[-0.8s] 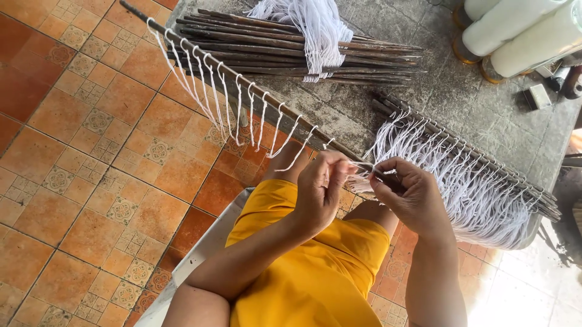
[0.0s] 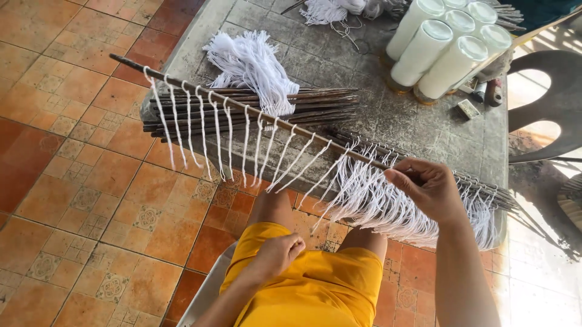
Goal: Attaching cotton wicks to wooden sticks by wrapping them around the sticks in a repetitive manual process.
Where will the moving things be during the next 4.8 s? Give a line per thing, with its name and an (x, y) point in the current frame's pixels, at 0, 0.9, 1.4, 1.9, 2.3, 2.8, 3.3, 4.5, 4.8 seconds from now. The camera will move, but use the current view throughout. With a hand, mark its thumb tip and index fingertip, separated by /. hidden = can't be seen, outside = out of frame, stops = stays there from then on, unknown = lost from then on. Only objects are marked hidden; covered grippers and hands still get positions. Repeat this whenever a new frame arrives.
wooden stick with spaced white wicks: (264, 116) (344, 167) (376, 208) (451, 221) (449, 169) (440, 164) (434, 160) (428, 163) (428, 163)
left hand: (304, 246)/(301, 248) (362, 196)/(367, 166) (353, 202)/(365, 181) (409, 203)/(424, 196) (414, 164)/(415, 159) (408, 155)/(411, 150) (411, 153)/(414, 145) (355, 178)/(363, 173) (283, 125)/(278, 107)
right hand: (389, 178)/(389, 184) (456, 218)/(451, 222) (494, 262)/(491, 268) (573, 290)/outside (469, 197)/(501, 183) (447, 177)/(471, 165) (439, 176)/(466, 163) (439, 173)/(462, 161) (362, 138)/(369, 120)

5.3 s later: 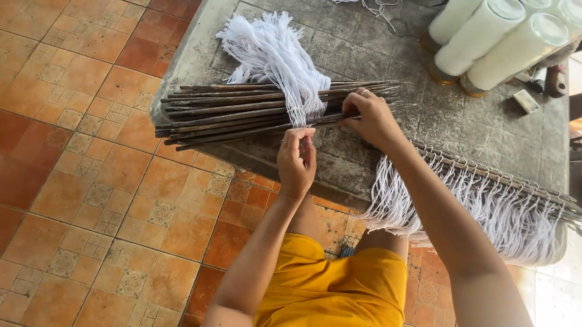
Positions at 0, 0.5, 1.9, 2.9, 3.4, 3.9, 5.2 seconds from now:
dark wooden stick with bunched white wicks: (282, 129) (380, 65) (363, 131) (345, 165) (391, 196) (344, 163) (334, 170)
left hand: (309, 138)/(314, 130) (316, 142)/(318, 129) (385, 277)/(392, 258) (355, 199)/(361, 206) (304, 168)/(309, 162) (453, 280)/(455, 269) (376, 224)/(386, 234)
right hand: (341, 125)/(345, 112) (417, 117)/(418, 101) (474, 250)/(471, 240) (465, 267)/(459, 262) (490, 292)/(488, 286) (457, 277)/(452, 256) (446, 269)/(444, 262)

